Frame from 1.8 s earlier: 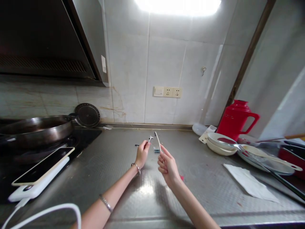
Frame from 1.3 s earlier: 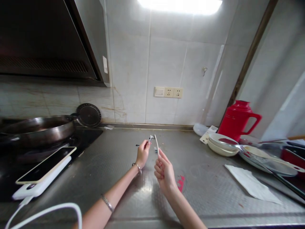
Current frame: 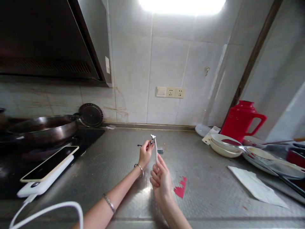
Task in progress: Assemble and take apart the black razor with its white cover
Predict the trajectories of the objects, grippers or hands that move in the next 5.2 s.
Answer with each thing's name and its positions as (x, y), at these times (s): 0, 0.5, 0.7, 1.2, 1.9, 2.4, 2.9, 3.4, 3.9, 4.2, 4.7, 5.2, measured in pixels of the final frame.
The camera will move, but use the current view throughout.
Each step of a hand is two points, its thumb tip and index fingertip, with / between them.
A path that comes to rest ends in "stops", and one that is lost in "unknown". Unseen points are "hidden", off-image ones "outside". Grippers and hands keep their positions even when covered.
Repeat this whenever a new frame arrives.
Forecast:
black and silver razor handle: (151, 142) (151, 143) (152, 144) (151, 143) (152, 145) (150, 142) (150, 145) (152, 145) (153, 148) (155, 150) (154, 149) (151, 148)
white toothbrush: (157, 153) (158, 155) (159, 152) (156, 158) (162, 153) (160, 158) (169, 133) (164, 142) (166, 143) (165, 144) (166, 143) (170, 141)
left hand: (154, 144)/(154, 145) (154, 144)/(154, 144) (156, 145)/(156, 145) (155, 144)/(155, 145) (155, 144)/(157, 145) (153, 142)/(155, 145) (151, 143)/(152, 147) (152, 143)/(153, 149) (155, 144)/(155, 151) (156, 146)/(155, 152) (155, 144)/(157, 150) (152, 141)/(154, 151)
right hand: (159, 159)/(158, 152) (158, 161)/(158, 154) (159, 159)/(160, 152) (158, 164)/(158, 156) (164, 161)/(164, 154) (162, 164)/(160, 158) (170, 134)/(169, 144) (167, 140)/(170, 151) (168, 141)/(170, 151) (168, 141)/(170, 151) (169, 140)/(173, 150) (174, 138)/(178, 147)

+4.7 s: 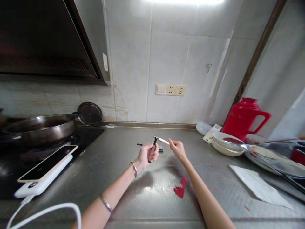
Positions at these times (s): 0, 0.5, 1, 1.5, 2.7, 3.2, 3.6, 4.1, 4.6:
white toothbrush: (166, 142) (170, 140) (162, 147) (166, 145) (168, 138) (154, 154) (155, 154) (156, 159) (159, 156)
left hand: (155, 143)/(156, 150) (152, 141)/(154, 150) (152, 144)/(149, 152) (150, 142)/(148, 151) (150, 142)/(148, 152) (152, 142)/(150, 153) unknown
right hand: (169, 139)/(173, 149) (174, 137)/(179, 147) (168, 141)/(173, 151) (170, 140)/(176, 150) (171, 138)/(174, 148) (155, 163)/(154, 168) (154, 164)/(154, 169) (157, 165)/(156, 171) (159, 163)/(158, 166)

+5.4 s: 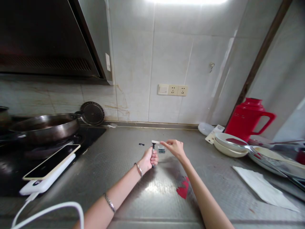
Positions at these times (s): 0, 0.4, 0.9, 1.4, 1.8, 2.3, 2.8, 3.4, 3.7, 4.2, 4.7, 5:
black and silver razor handle: (153, 151) (155, 151) (153, 150) (152, 149) (151, 148) (151, 146) (148, 144) (145, 143) (144, 143) (148, 146) (148, 147) (149, 148)
white toothbrush: (160, 142) (161, 142) (162, 141) (164, 140) (167, 141) (164, 144) (167, 141) (163, 138) (160, 152) (157, 161) stops
left hand: (153, 148)/(153, 153) (155, 148)/(155, 154) (153, 146)/(153, 152) (153, 145)/(153, 152) (152, 142)/(151, 151) (152, 142)/(152, 151) (150, 138)/(149, 149) (146, 137)/(145, 146) (145, 136)/(144, 145) (149, 140)/(148, 148) (149, 142)/(148, 149) (149, 142)/(149, 150)
right hand: (163, 141)/(166, 148) (165, 141)/(168, 147) (165, 141)/(169, 147) (167, 140)/(171, 147) (170, 140)/(172, 146) (167, 143)/(172, 149) (170, 141)/(175, 148) (163, 141)/(161, 144) (159, 151)/(160, 156) (157, 156)/(158, 157) (158, 152)/(160, 155) (164, 145)/(163, 146)

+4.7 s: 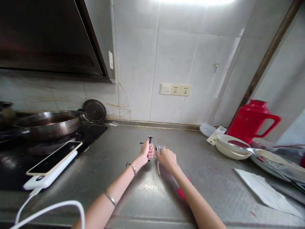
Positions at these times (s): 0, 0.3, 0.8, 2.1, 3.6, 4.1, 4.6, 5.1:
black and silver razor handle: (150, 146) (151, 147) (151, 147) (152, 147) (158, 146) stops
black and green razor cartridge: (163, 150) (163, 150) (163, 149) (160, 141) (158, 136) stops
left hand: (151, 141)/(150, 149) (151, 141)/(151, 149) (151, 141)/(151, 149) (152, 139)/(155, 145) (162, 146)/(161, 148) (162, 147)/(161, 148) (161, 147)/(160, 149) (161, 146)/(158, 147)
right hand: (159, 151)/(161, 154) (165, 145)/(164, 146) (164, 149)/(163, 150) (163, 140)/(160, 141) stops

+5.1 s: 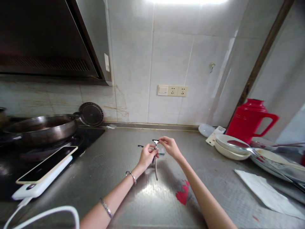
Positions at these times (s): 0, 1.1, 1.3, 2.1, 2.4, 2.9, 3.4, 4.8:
black and silver razor handle: (155, 151) (150, 147) (151, 152) (151, 158) stops
black and green razor cartridge: (156, 140) (149, 137) (150, 143) (150, 148) stops
black and green razor cartridge: (141, 146) (141, 146) (141, 146) (141, 146) (141, 146) (141, 146) (145, 143) (153, 146)
left hand: (159, 149)/(156, 149) (150, 142)/(152, 146) (143, 142)/(144, 144) (139, 141)/(139, 141) (139, 143)/(140, 144) (141, 145)/(142, 148) (144, 142)/(145, 145) (152, 145)/(153, 147)
right hand: (160, 141)/(158, 141) (149, 152)/(154, 158) (152, 154)/(157, 160) (151, 156)/(155, 162) (160, 147)/(163, 154) (165, 145)/(167, 152) (161, 144)/(160, 147) (155, 146)/(153, 141)

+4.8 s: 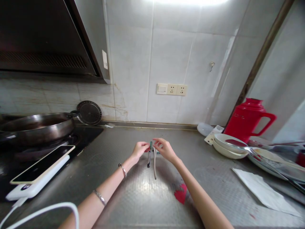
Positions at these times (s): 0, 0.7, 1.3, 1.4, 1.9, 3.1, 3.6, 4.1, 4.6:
black and silver razor handle: (149, 158) (149, 158) (149, 158) (149, 158) (150, 155) (157, 146) (188, 154) stops
white toothbrush: (154, 163) (154, 163) (154, 163) (154, 163) (154, 163) (154, 163) (154, 163) (156, 158) (165, 154)
black and green razor cartridge: (149, 147) (149, 147) (149, 147) (149, 147) (149, 148) (156, 137) (182, 144) stops
black and green razor cartridge: (152, 146) (154, 148) (160, 150) (160, 150) (160, 151) hidden (160, 150) stops
left hand: (151, 145)/(152, 147) (151, 145)/(152, 148) (152, 156)/(146, 161) (151, 156)/(146, 161) (152, 158)/(148, 159) (157, 153)/(153, 155) (157, 162)/(153, 164) (155, 159)/(153, 161) (164, 156)/(162, 157)
right hand: (154, 146)/(152, 141) (158, 148)/(156, 147) (163, 151)/(162, 150) (163, 151)/(162, 150) (162, 151)/(162, 150) (157, 144)/(157, 144) (187, 151)/(186, 151) (185, 150)/(184, 151) (162, 147)/(162, 148)

